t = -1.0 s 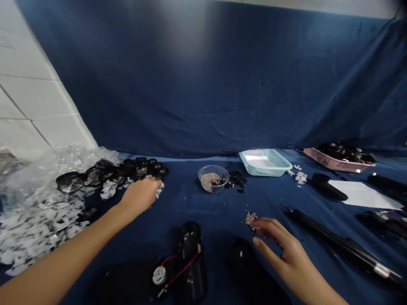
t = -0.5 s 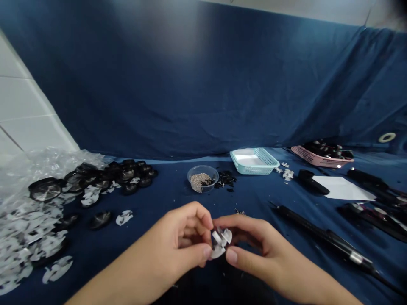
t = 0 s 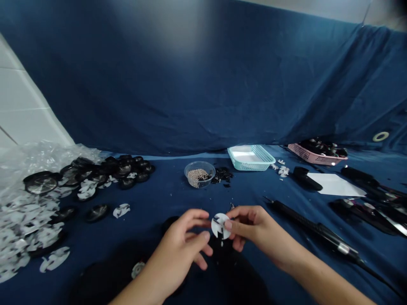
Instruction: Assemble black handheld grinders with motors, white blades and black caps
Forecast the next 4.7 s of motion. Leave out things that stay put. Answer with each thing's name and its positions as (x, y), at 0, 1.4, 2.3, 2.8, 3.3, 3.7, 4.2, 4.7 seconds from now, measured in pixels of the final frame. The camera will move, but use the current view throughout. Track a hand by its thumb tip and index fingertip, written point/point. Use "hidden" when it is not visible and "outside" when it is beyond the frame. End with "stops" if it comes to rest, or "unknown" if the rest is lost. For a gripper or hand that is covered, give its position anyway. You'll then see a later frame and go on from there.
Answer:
black handheld grinder body: (238, 271) (237, 261) (237, 261) (236, 265) (236, 260) (237, 261) (239, 273) (240, 272)
white plastic blade disc: (221, 226) (227, 234) (226, 240) (223, 238) (225, 234) (217, 230) (212, 229) (215, 235)
left hand: (213, 230)/(213, 218) (222, 222)/(221, 236) (224, 236)/(228, 243) (225, 236)/(219, 232) (227, 233)/(222, 226) (219, 224)/(212, 224) (215, 221)/(207, 227) (218, 224)/(213, 238)
right hand: (223, 223)/(221, 225) (239, 281)/(234, 234) (239, 281)/(233, 233) (237, 283)/(230, 233) (232, 275)/(232, 233) (222, 247)/(221, 241) (220, 243)/(226, 241) (232, 252)/(231, 234)

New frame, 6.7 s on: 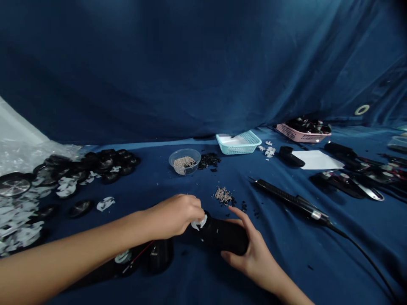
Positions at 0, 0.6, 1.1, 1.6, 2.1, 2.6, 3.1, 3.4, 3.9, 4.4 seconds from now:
black handheld grinder body: (225, 236) (224, 235) (224, 236) (215, 238) (210, 235) (210, 237) (213, 236) (219, 236) (219, 234) (218, 233)
white plastic blade disc: (199, 222) (201, 219) (198, 214) (181, 206) (176, 209) (178, 214) (190, 215) (199, 222) (204, 220) (203, 220)
left hand: (194, 216)/(200, 231) (200, 215)/(211, 218) (197, 206)/(209, 204) (179, 201)/(186, 197) (174, 203)/(181, 199) (176, 209)/(184, 204) (187, 209)/(196, 206) (196, 214)/(207, 216) (201, 213)/(212, 218) (199, 214)/(209, 219)
right hand: (229, 255)/(229, 209) (229, 254)/(229, 209) (226, 253)/(224, 214) (205, 222)/(198, 225) (206, 229)/(200, 231) (199, 231)/(205, 230) (201, 231)/(201, 230) (222, 257)/(214, 211) (226, 252)/(215, 217) (227, 250)/(213, 218)

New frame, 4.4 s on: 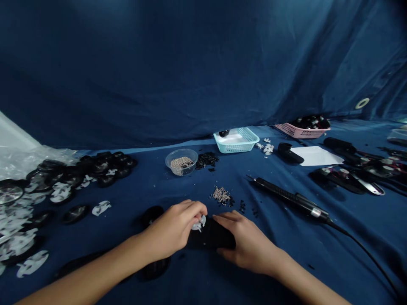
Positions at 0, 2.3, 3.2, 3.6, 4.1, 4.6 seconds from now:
black handheld grinder body: (215, 235) (206, 235) (220, 232) (204, 261) (211, 237) (191, 280)
white plastic blade disc: (199, 223) (199, 237) hidden hidden hidden hidden
round black cap with metal mesh: (76, 213) (58, 204) (187, 232) (166, 266) (175, 245) (151, 287)
left hand: (195, 216)/(205, 222) (80, 206)/(87, 194) (203, 265)/(199, 195) (183, 243)/(198, 250) (198, 280)/(197, 213) (173, 250)/(170, 285)
right hand: (224, 253)/(210, 219) (204, 247)/(202, 222) (222, 262)/(223, 212) (206, 289)/(200, 283) (212, 252)/(212, 211) (203, 302)/(185, 297)

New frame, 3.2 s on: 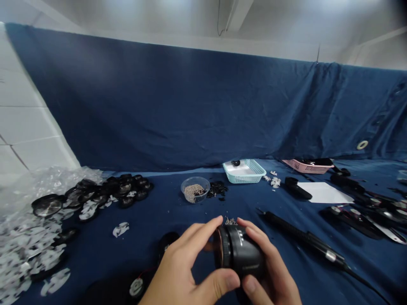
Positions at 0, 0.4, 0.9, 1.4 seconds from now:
black handheld grinder body: (245, 252) (233, 275) (236, 258) (223, 291)
round black cap with metal mesh: (222, 247) (207, 273) (209, 258) (195, 289)
left hand: (235, 275)/(227, 218) (222, 253)/(226, 267) (231, 289)/(225, 234) (211, 261)/(206, 294)
right hand: (248, 276)/(245, 235) outside/(235, 287) (237, 271)/(234, 235) outside/(224, 297)

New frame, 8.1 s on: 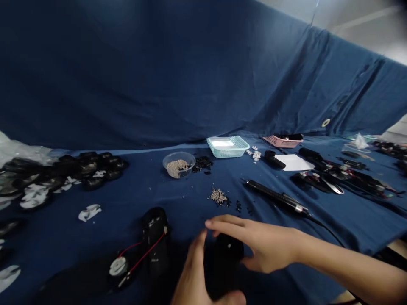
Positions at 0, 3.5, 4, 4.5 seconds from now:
black handheld grinder body: (224, 263) hidden hidden (204, 226)
white plastic blade disc: hidden hidden (25, 192) (201, 159)
right hand: (253, 260)/(207, 227) (23, 201)/(27, 192) (10, 200)/(17, 189) (205, 160)/(201, 154)

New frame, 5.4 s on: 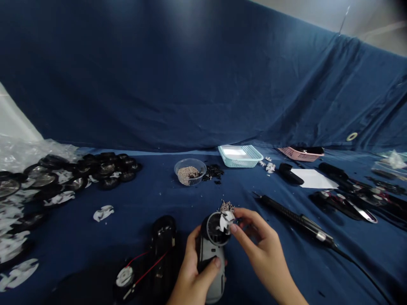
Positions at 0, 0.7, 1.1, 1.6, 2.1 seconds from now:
black handheld grinder body: (214, 252) (210, 248) (208, 245) stops
white plastic blade disc: (226, 221) (225, 223) (221, 224) (221, 229) (220, 231)
right hand: (233, 226)/(231, 214) (229, 233)/(228, 223) (227, 236)/(226, 228) (231, 231)/(227, 230) (229, 231)/(223, 233)

